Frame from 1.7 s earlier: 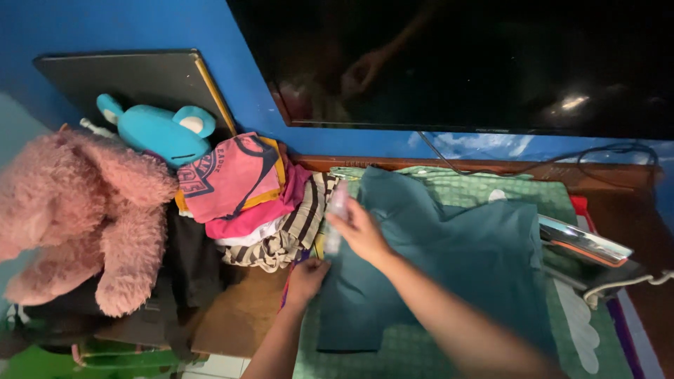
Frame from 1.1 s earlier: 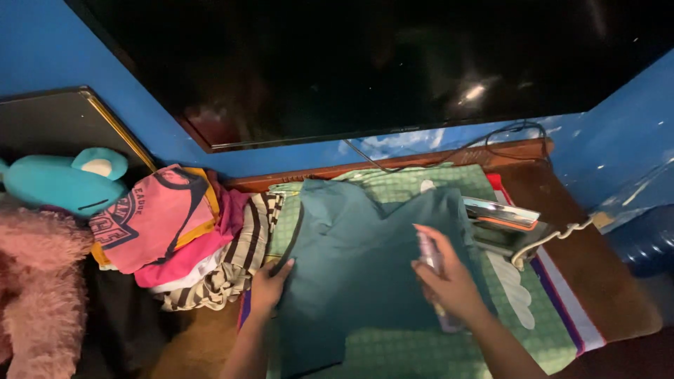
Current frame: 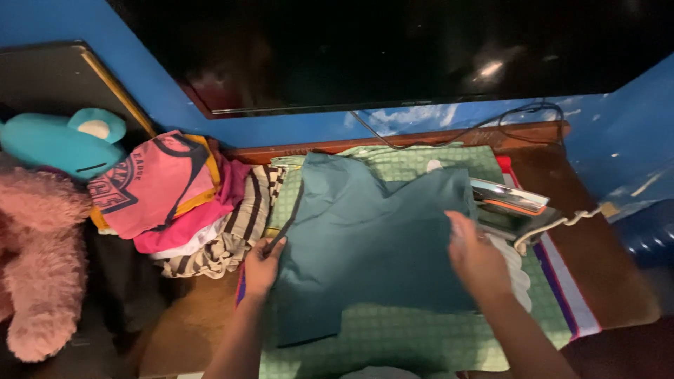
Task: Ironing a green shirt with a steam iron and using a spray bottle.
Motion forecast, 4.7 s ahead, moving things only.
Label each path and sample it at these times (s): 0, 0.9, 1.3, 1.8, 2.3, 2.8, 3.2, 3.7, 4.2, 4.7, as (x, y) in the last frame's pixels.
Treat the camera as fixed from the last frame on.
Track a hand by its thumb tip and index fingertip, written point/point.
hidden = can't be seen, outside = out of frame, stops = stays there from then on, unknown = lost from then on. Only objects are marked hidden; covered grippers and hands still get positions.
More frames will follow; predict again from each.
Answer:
small pink spray bottle: (457, 238) (366, 239) (337, 239) (292, 208) stops
steam iron: (509, 207) (509, 207) (509, 207) (509, 207) (516, 200) (506, 221) (435, 286) (427, 286) (426, 286) (378, 273)
left hand: (282, 241)/(281, 246) (279, 240)/(276, 246) (280, 240)/(276, 245) (277, 253)/(271, 251) (282, 258)/(272, 268) (279, 260)/(279, 276) (272, 261)/(275, 269) stops
right hand: (450, 241)/(450, 216) (350, 262)/(330, 235) (330, 231)/(341, 189) (447, 222)/(449, 200) (498, 232)/(490, 212) (510, 194)/(547, 187) (410, 290)/(423, 264) (411, 292)/(425, 271) (408, 293)/(424, 272) (360, 272)/(377, 255)

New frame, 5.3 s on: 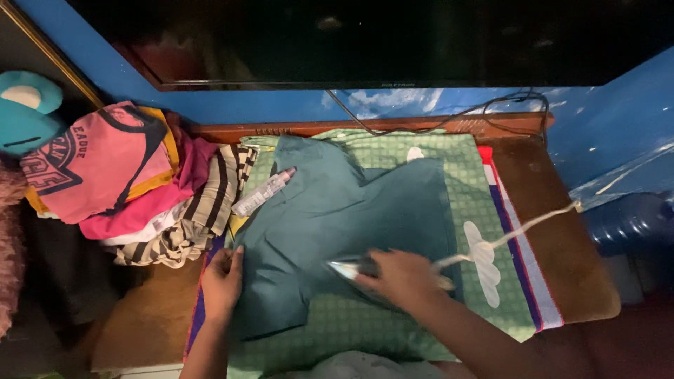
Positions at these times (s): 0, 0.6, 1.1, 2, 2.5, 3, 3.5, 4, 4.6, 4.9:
steam iron: (379, 278) (401, 223) (405, 223) (321, 263) (292, 239) (266, 245) (291, 267) (328, 277) (395, 279) (427, 273)
left hand: (240, 249)/(239, 259) (358, 251)/(348, 226) (359, 256)/(345, 227) (239, 266)/(218, 255) (252, 298)/(240, 308) (247, 295)/(237, 305) (236, 302)/(232, 306) (239, 248)/(229, 238) (326, 253)/(321, 228) (327, 256)/(317, 228)
right hand: (356, 279)/(373, 263) (382, 208)/(408, 204) (388, 206)/(415, 198) (300, 265)/(322, 248) (278, 234)/(300, 215) (251, 246)/(273, 226) (279, 268)/(297, 245) (310, 273)/(329, 254) (373, 273)/(393, 252) (410, 265)/(437, 251)

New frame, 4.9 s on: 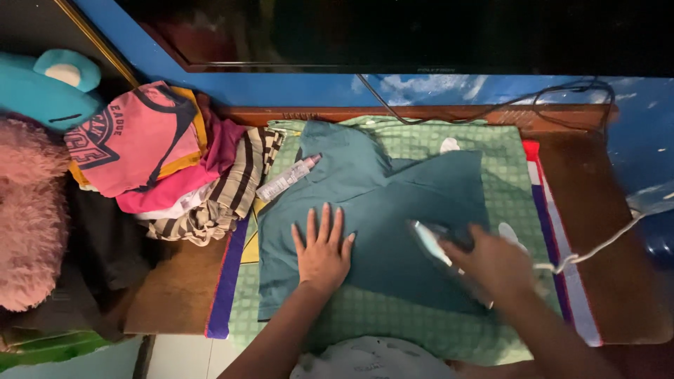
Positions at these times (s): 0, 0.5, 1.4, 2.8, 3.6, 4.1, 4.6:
steam iron: (455, 260) (423, 267) (319, 227) (334, 244) (291, 295) (363, 270) (400, 247)
left hand: (351, 238)/(341, 210) (316, 241)/(301, 214) (267, 259)/(258, 268) (267, 312)/(258, 318) (220, 290)/(222, 305) (251, 239)/(245, 235) (314, 259)/(298, 230)
right hand: (437, 251)/(467, 238) (400, 267)/(418, 241) (306, 226)/(323, 204) (321, 249)/(335, 230) (278, 301)/(288, 280) (348, 271)/(367, 258) (385, 238)/(406, 238)

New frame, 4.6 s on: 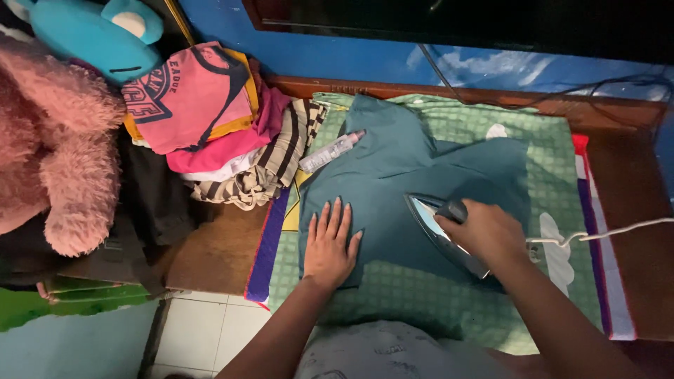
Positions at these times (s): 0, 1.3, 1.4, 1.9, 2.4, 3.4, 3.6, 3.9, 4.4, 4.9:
steam iron: (451, 234) (478, 262) (500, 253) (508, 252) (515, 255) (373, 226) (413, 253) (437, 241) (341, 209) (338, 199)
left hand: (359, 236)/(346, 206) (361, 233)/(349, 201) (376, 231)/(366, 198) (422, 225)/(418, 195) (377, 271)/(398, 242) (339, 270)/(337, 260) (313, 231)/(299, 223) (309, 241)/(293, 242) (304, 238)/(296, 247) (306, 239)/(297, 248)
right hand: (436, 222)/(457, 225) (462, 253)/(484, 243) (482, 240)/(510, 238) (492, 232)/(517, 242) (501, 251)/(522, 233) (364, 230)/(378, 215) (406, 259)/(419, 242) (423, 242)/(443, 228) (333, 214)/(347, 196) (329, 198)/(345, 182)

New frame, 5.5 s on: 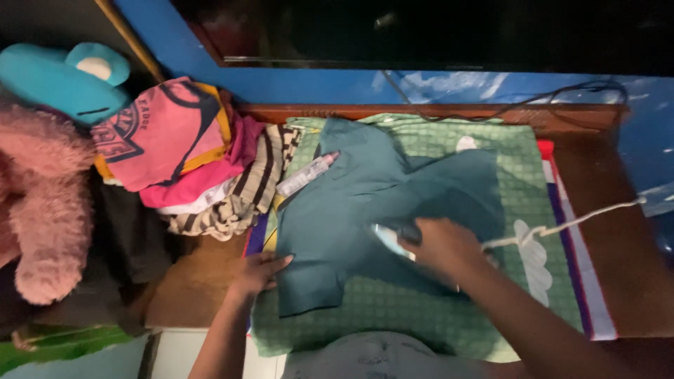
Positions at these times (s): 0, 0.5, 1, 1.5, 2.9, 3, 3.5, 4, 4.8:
small pink spray bottle: (306, 175) (306, 175) (306, 175) (306, 175) (306, 175) (306, 175) (306, 175) (319, 193) (303, 165)
steam iron: (416, 251) (489, 237) (480, 279) (493, 270) (555, 196) stops
teal green shirt: (383, 213) (383, 213) (383, 213) (383, 213) (395, 194) (396, 195) (389, 249) (389, 261) (396, 262)
left hand: (289, 259)/(279, 270) (300, 259)/(284, 248) (390, 233)/(392, 206) (388, 233)/(389, 206) (379, 246)/(372, 224) (349, 235)/(357, 217) (309, 298)/(315, 281) (313, 193)/(316, 177) (357, 159)/(328, 165)
right hand: (399, 245)/(420, 237) (469, 216)/(500, 220) (458, 270)/(483, 260) (472, 256)/(497, 259) (452, 265)/(443, 230) (472, 259)/(458, 234) (476, 334)/(459, 315) (465, 222)/(482, 213) (465, 214)/(495, 213)

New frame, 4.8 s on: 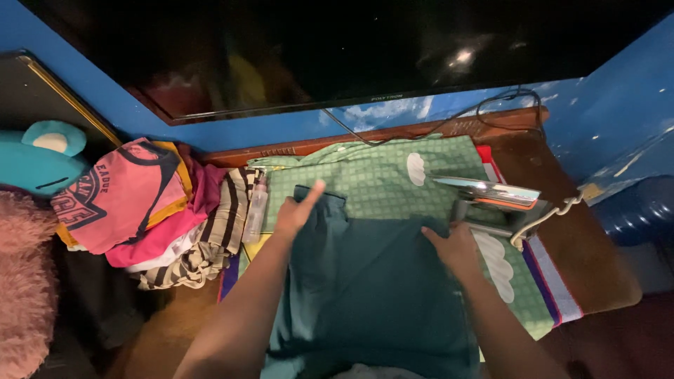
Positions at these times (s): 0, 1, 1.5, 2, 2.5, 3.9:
small pink spray bottle: (256, 211) (256, 211) (256, 211) (256, 211) (256, 211) (344, 236)
teal green shirt: (371, 286) (367, 278) (372, 277) (370, 270) (359, 269) (359, 269)
left hand: (318, 191)/(293, 200) (289, 207)/(274, 200) (301, 208)/(311, 182) (302, 186)/(309, 168) (328, 233)/(315, 205) (357, 264)/(336, 242)
right hand: (427, 230)/(455, 224) (451, 247)/(465, 233) (432, 215)/(422, 196) (424, 197)/(424, 188) (394, 240)/(403, 212) (338, 219)/(351, 176)

